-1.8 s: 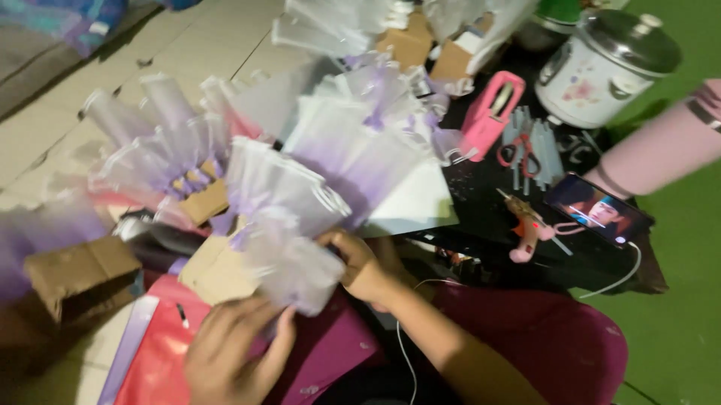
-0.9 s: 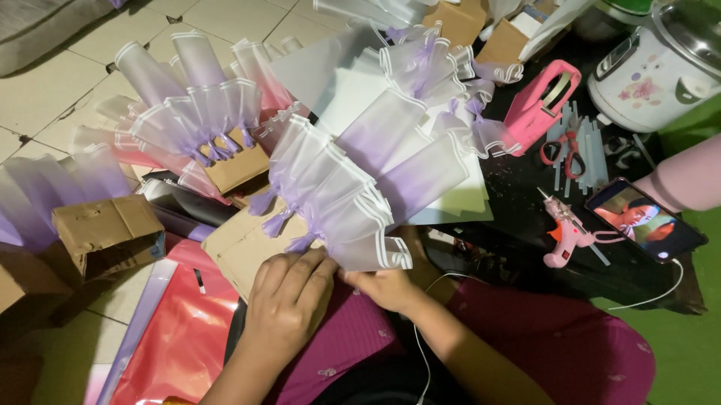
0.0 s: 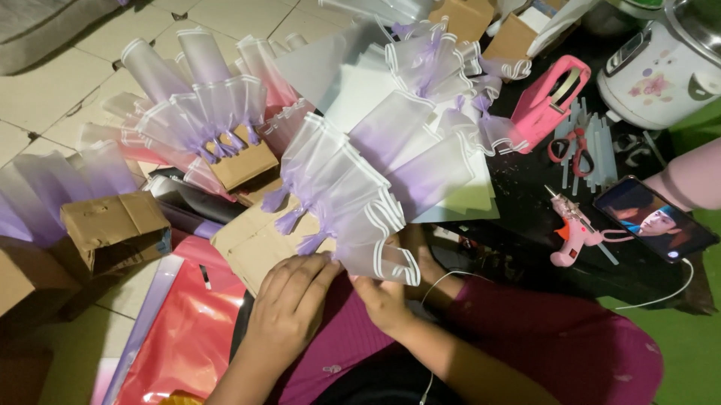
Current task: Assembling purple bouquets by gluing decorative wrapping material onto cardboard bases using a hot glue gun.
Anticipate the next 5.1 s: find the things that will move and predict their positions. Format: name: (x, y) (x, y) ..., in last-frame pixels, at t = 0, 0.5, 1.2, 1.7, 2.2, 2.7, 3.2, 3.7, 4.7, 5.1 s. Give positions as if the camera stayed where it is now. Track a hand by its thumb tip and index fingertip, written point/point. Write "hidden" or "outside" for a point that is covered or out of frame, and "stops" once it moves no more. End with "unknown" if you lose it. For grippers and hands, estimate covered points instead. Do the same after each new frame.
cardboard bouquet base with purple wrap and ruffles: (329, 194) (331, 197) (331, 197) (330, 196) (334, 198) (342, 200) (344, 199) (345, 205) (303, 260) (311, 240)
pleated purple-white wrap ruffle: (377, 254) (377, 254) (375, 258) (376, 256) (376, 261) (377, 268) (375, 268) (377, 271) (379, 290) (381, 273)
left hand: (331, 288)/(335, 258) (337, 286)/(338, 253) (335, 283)/(338, 252) (333, 276)/(334, 251) (337, 289)/(338, 263) (329, 258)/(324, 242) (330, 244)/(325, 254) (334, 252)/(320, 258) (331, 365)/(328, 353) (346, 353)/(359, 312)
right hand: (357, 275)/(366, 237) (345, 276)/(351, 248) (350, 272)/(365, 235) (362, 276)/(372, 228) (347, 277)/(349, 257) (339, 274)/(337, 262) (333, 277)/(345, 255) (341, 276)/(338, 280) (363, 326)/(347, 289) (378, 312)/(374, 258)

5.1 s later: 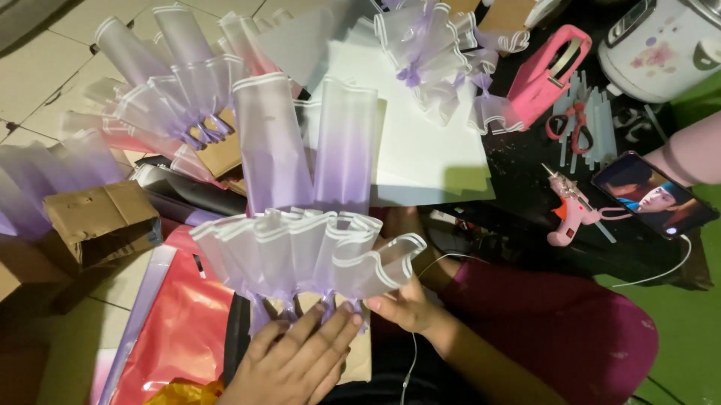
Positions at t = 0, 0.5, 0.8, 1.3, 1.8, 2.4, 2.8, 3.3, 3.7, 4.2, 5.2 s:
cardboard bouquet base with purple wrap and ruffles: (304, 236) (304, 241) (304, 239) (306, 242) (308, 238) (308, 241) (300, 239) (294, 242) (339, 209) (357, 192) (280, 171)
pleated purple-white wrap ruffle: (377, 268) (380, 270) (376, 270) (377, 273) (378, 269) (379, 266) (369, 273) (373, 280) (433, 252) (451, 227) (384, 204)
left hand: (342, 351)/(355, 310) (341, 352)/(355, 308) (334, 348)/(329, 313) (342, 343)/(327, 296) (342, 335)/(328, 291) (344, 337)/(331, 294) (337, 334)/(319, 300) (308, 351)/(291, 307) (319, 331)/(307, 281) (344, 307)/(320, 238) (290, 284)/(263, 245)
right hand: (375, 307)/(370, 252) (363, 304)/(362, 279) (362, 304)/(360, 284) (361, 307)/(357, 281) (360, 300)/(358, 279) (363, 298)/(363, 272) (356, 306)/(354, 277) (382, 358)/(379, 265) (418, 339)/(429, 259) (451, 290)/(450, 252) (433, 283)/(425, 271)

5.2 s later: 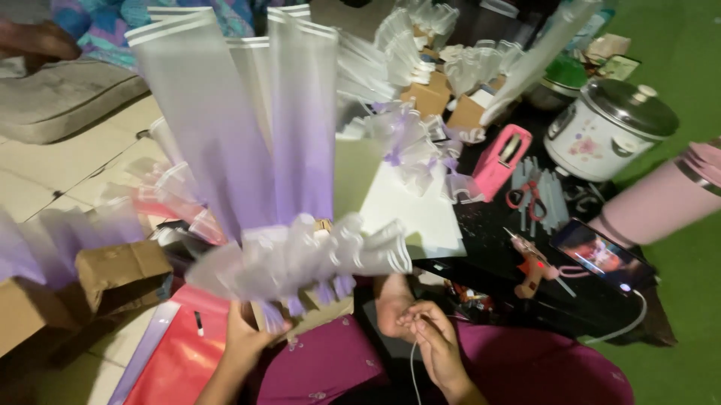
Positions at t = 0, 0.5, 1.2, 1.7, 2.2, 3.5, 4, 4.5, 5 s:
cardboard bouquet base with purple wrap and ruffles: (282, 225) outside outside outside hidden hidden hidden hidden hidden
pleated purple-white wrap ruffle: (372, 253) (100, 167) (39, 179) hidden hidden hidden hidden hidden hidden
cardboard bouquet base with tall purple wrap: (118, 253) (118, 253) (118, 253) (118, 253) (118, 253) (82, 239) (391, 244) (368, 252) (379, 263)
left hand: (286, 328)/(263, 293) (66, 302)/(20, 274) (18, 317)/outside outside outside (165, 328)/(81, 255) (352, 344)/(357, 337) (337, 376)/(341, 380) (359, 341)/(335, 281)

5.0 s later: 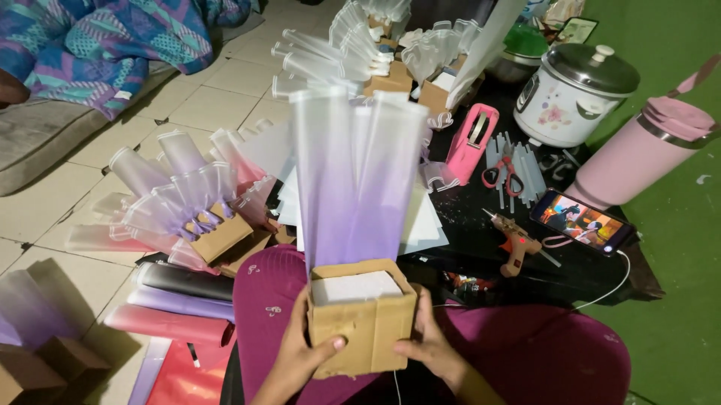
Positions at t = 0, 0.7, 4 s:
cardboard bouquet base with tall purple wrap: (358, 259) (390, 270) hidden
left hand: (343, 343)/(312, 285) (367, 378)/(311, 315) unknown
right hand: (396, 344)/(403, 284) (389, 265)/(404, 250) (527, 254)/(534, 264)

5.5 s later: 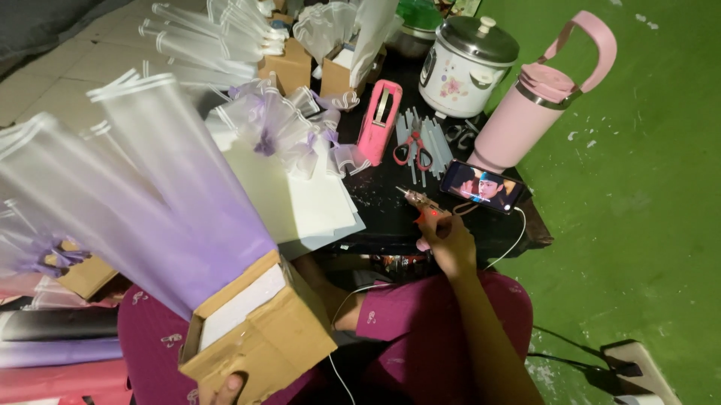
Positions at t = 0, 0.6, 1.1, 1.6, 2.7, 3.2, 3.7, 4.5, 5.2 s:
cardboard bouquet base with tall purple wrap: (220, 270) (229, 269) (254, 254) (162, 253) (171, 260) stops
pink hot glue gun: (430, 216) (458, 251) (460, 252) (454, 255) (458, 263) (456, 259) (468, 257) (432, 269) (404, 312)
pleated purple-white wrap ruffle: (348, 158) (348, 158) (348, 158) (348, 158) (348, 158) (349, 151) (358, 228) (344, 260) (316, 264)
left hand: (240, 381)/(214, 348) (257, 359)/(223, 329) (270, 337)/(237, 305) (179, 315)/(163, 295) (348, 206)/(347, 203) (364, 145)/(351, 148) (336, 243)/(341, 229) (298, 295)/(289, 292) (345, 304)/(342, 284)
right hand: (423, 227)/(438, 228) (429, 267)/(424, 246) (441, 258)/(438, 257) (437, 264)/(434, 256) (441, 266)/(439, 259) (439, 269)/(436, 260) (453, 246)/(447, 248) (398, 287)/(406, 263) (364, 320)/(379, 281)

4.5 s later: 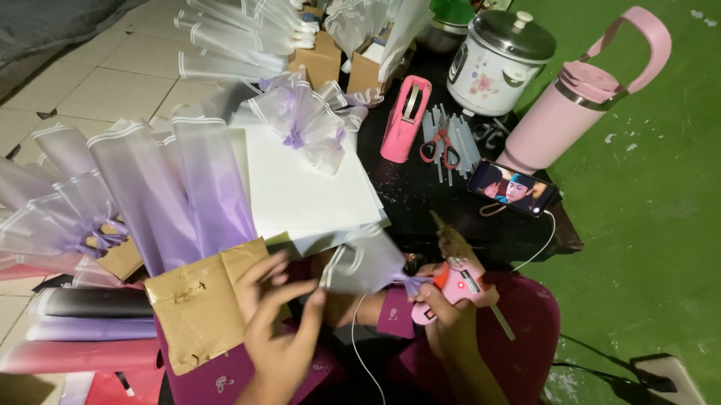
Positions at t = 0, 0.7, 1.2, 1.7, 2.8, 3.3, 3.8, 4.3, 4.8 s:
pink hot glue gun: (460, 279) (430, 323) (438, 304) (463, 304) (457, 315) (460, 305) (461, 304) (427, 316) (423, 317)
pleated purple-white wrap ruffle: (370, 264) (343, 267) (386, 275) (388, 284) (378, 290) (381, 286) (375, 281) (334, 270) (345, 277)
left hand: (324, 299)/(316, 296) (369, 309)/(367, 289) (388, 329)/(385, 310) (389, 334)/(381, 318) (377, 321)/(370, 317) (386, 335)/(378, 321) (376, 332)/(371, 313) (355, 319)/(348, 291) (367, 320)/(360, 302)
right hand: (424, 295)/(433, 271) (389, 329)/(406, 289) (396, 316)/(392, 299) (417, 303)/(430, 286) (400, 315)/(425, 295) (406, 306)/(427, 292) (426, 304)/(437, 288) (384, 326)/(404, 280) (370, 331)/(390, 313)

